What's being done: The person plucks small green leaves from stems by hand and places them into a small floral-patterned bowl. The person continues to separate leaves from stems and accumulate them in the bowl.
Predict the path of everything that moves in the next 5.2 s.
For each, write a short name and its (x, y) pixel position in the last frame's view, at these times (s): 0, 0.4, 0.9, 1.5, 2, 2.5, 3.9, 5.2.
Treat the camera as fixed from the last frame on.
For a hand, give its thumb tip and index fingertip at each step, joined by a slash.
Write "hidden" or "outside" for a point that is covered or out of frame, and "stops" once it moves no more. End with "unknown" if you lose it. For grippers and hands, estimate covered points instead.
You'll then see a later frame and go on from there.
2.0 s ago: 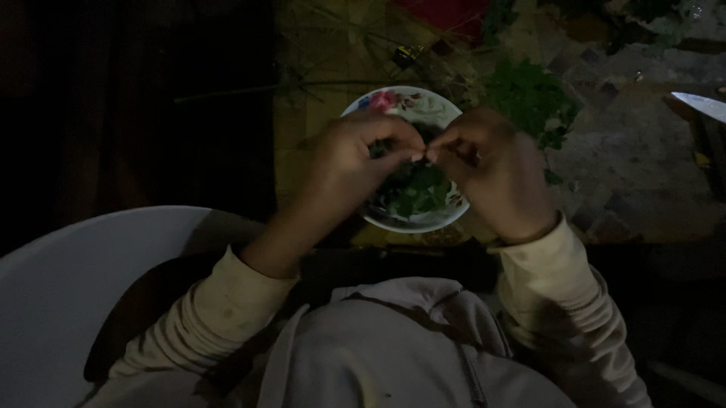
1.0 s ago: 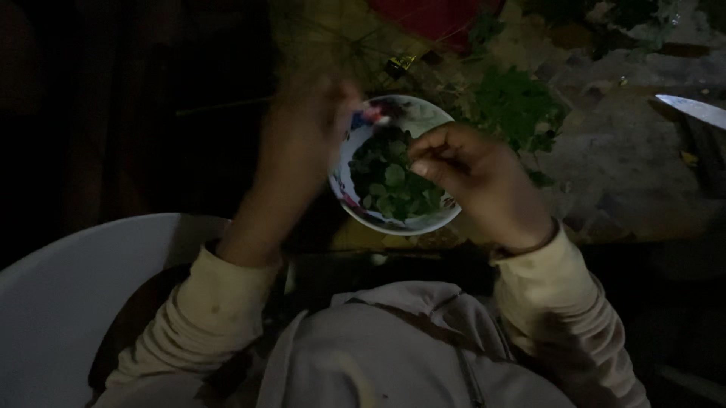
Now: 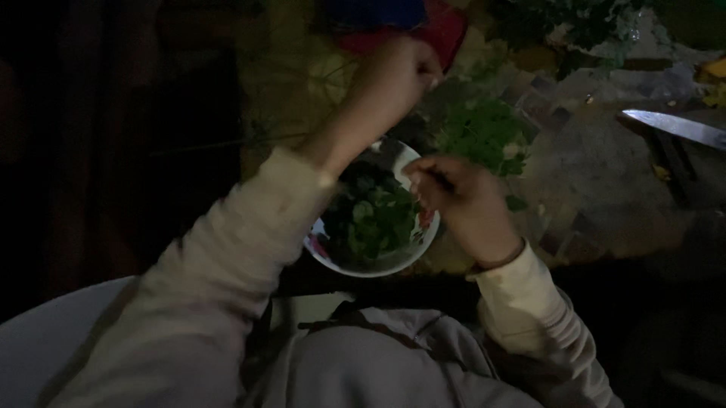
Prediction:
leafy green sprig: (467, 77) (472, 155) (446, 165) (457, 179) (456, 185) (462, 183) (384, 195) (379, 187)
left hand: (435, 72)/(436, 76) (410, 154)/(414, 154) (394, 170)/(395, 168) (392, 182)/(396, 175) (391, 179)/(393, 174) (393, 178)/(392, 170) (380, 198)/(380, 179) (368, 193)/(366, 180)
right hand: (418, 176)/(409, 171) (419, 155)/(426, 176) (447, 175)/(445, 150) (560, 138)/(535, 136) (421, 183)/(404, 152) (412, 173)/(405, 168) (407, 186)/(401, 157) (419, 196)/(410, 160)

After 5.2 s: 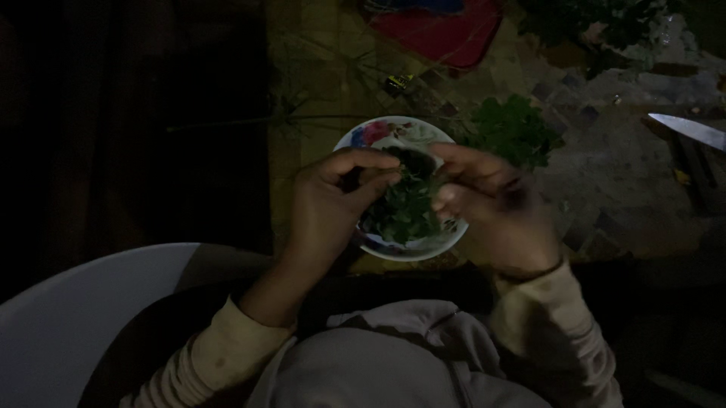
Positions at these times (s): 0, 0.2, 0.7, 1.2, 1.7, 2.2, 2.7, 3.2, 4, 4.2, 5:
leafy green sprig: (411, 173) (411, 175) (416, 178) (419, 177) (416, 178) (432, 166) (419, 173) (410, 178) (425, 166) (418, 168) (419, 171)
left hand: (394, 179)/(393, 166) (398, 182)/(395, 168) (401, 183)/(397, 169) (395, 177)/(390, 162) (406, 182)/(400, 169) (405, 183)/(403, 153) (411, 184)/(409, 169) (405, 179)/(401, 172) (328, 144)/(341, 124) (419, 183)/(414, 150) (414, 183)/(413, 164)
right hand: (447, 185)/(439, 147) (423, 182)/(418, 164) (441, 175)/(437, 169) (447, 183)/(443, 174) (431, 178)/(426, 169) (455, 169)/(450, 160) (430, 173)/(426, 166) (419, 177)/(418, 170) (440, 167)/(434, 155) (432, 168)/(428, 160) (427, 173)/(428, 154)

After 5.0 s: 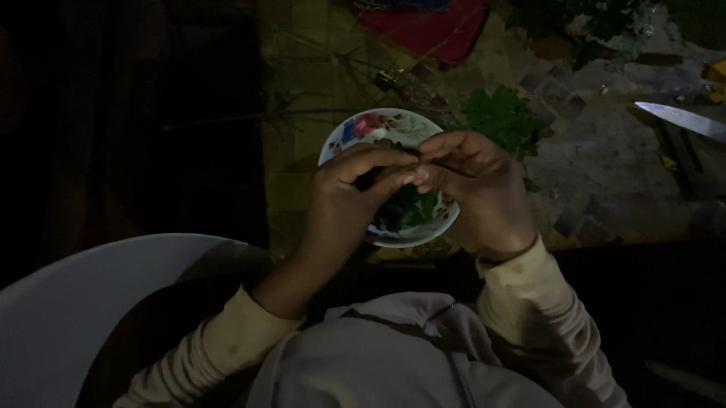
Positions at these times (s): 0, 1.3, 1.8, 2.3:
left hand: (411, 178)/(410, 159) (337, 125)/(341, 112) (321, 135)/(327, 129) (325, 137)/(331, 131)
right hand: (424, 167)/(424, 149) (413, 175)/(420, 151) (394, 200)/(377, 173) (442, 178)/(437, 138)

